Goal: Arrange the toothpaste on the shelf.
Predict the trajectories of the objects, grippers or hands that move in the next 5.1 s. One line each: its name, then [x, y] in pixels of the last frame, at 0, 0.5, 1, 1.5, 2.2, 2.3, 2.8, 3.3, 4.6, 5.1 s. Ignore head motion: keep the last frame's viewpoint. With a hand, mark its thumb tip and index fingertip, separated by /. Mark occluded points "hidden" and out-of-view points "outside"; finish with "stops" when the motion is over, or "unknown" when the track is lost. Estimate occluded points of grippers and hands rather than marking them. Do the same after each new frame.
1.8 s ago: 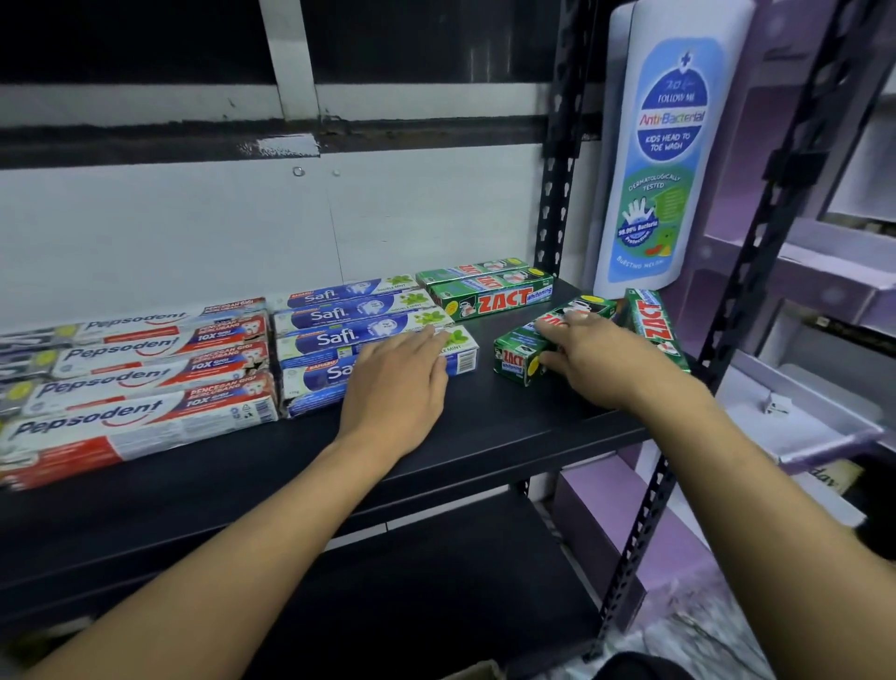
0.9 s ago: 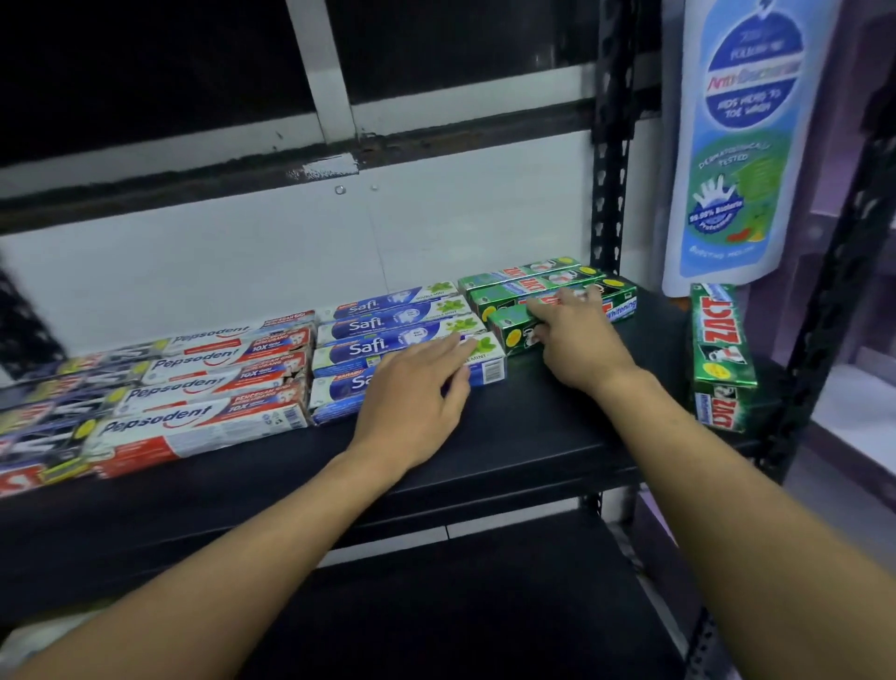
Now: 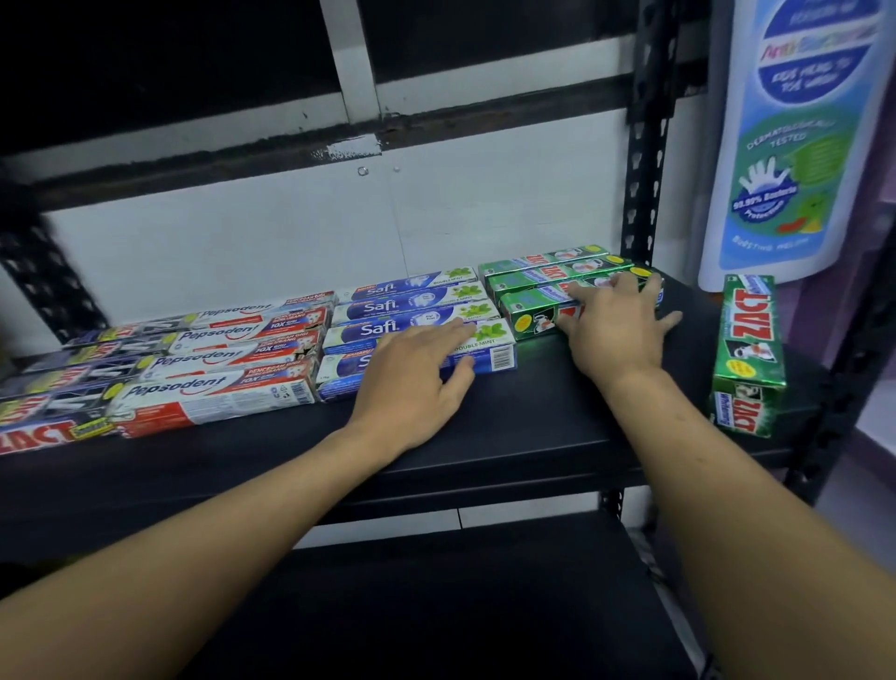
green Zact toothpaste box: [749, 352] [749, 352] [749, 352] [749, 352] [655, 354] [640, 356] [671, 367] [651, 371] [605, 317] [601, 317]
right hand: [563, 313]/[574, 290] [573, 314]/[571, 283] [585, 312]/[572, 282] [558, 307]/[554, 267] [627, 375]/[648, 340] [604, 382]/[640, 340] [671, 419]/[685, 375] [723, 424]/[718, 378] [540, 334]/[588, 295] [545, 335]/[560, 296]

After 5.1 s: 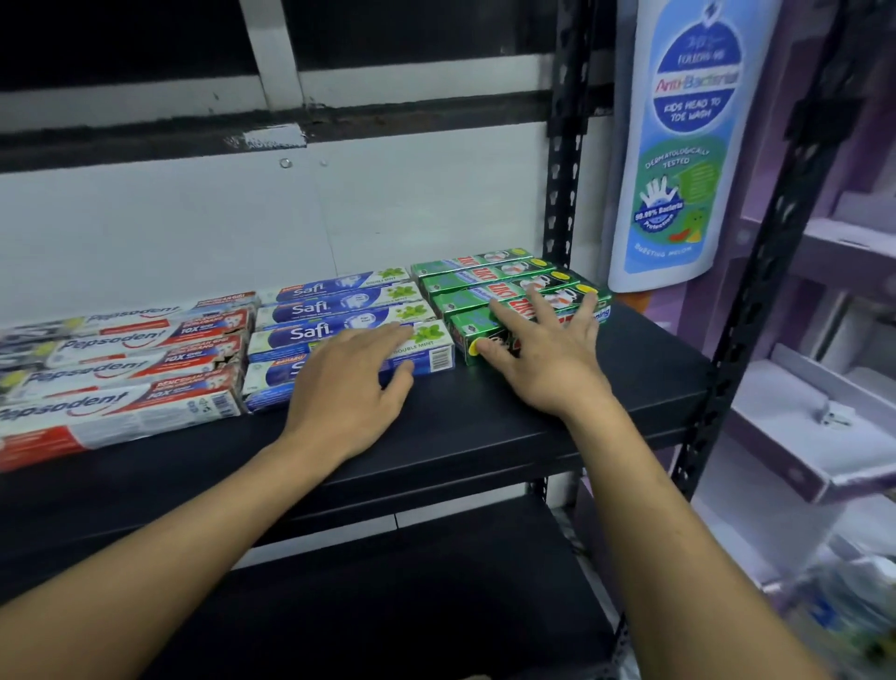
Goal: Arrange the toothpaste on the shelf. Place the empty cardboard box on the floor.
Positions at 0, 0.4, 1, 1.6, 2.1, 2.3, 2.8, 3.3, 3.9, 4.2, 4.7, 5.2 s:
left hand: [408, 362]/[407, 326] [409, 356]/[409, 326] [408, 357]/[410, 325] [409, 356]/[408, 328] [333, 515]/[335, 468] outside/[251, 618] outside outside outside outside outside outside/[385, 649]
right hand: [481, 335]/[493, 298] [479, 331]/[491, 298] [488, 330]/[507, 296] [492, 329]/[520, 296] [388, 465]/[397, 424] [313, 596]/[321, 551] outside outside outside outside outside/[530, 615] outside

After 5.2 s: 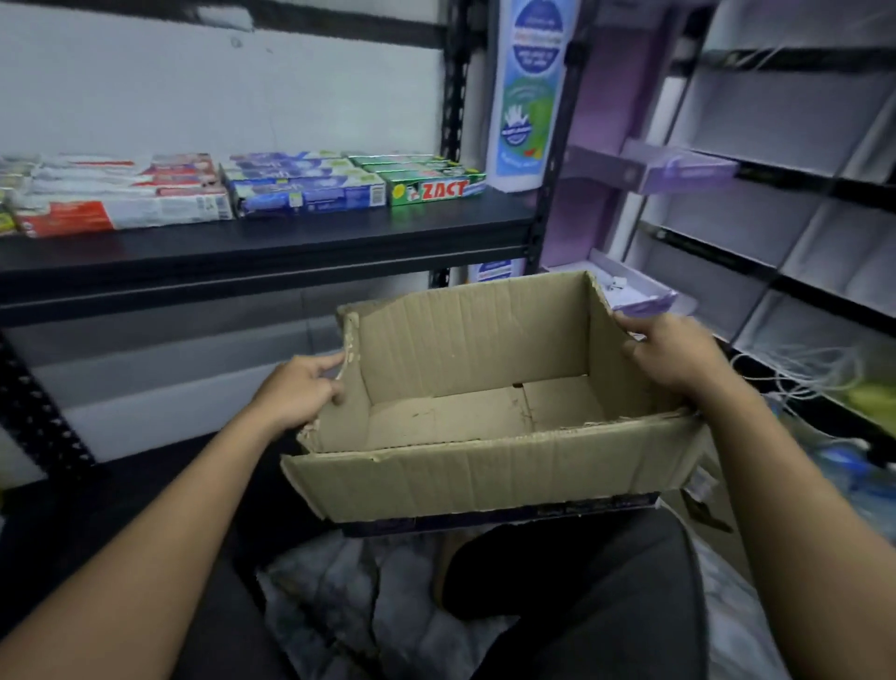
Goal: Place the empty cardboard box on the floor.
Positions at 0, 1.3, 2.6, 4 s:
empty brown cardboard box: [493, 407] [717, 476] [595, 508] [588, 481]
left hand: [343, 399]/[353, 351] [593, 401]/[612, 373] [529, 507]/[508, 466] [563, 516]/[515, 461]
right hand: [627, 343]/[607, 314] outside [671, 587]/[698, 599] [595, 582]/[608, 552]

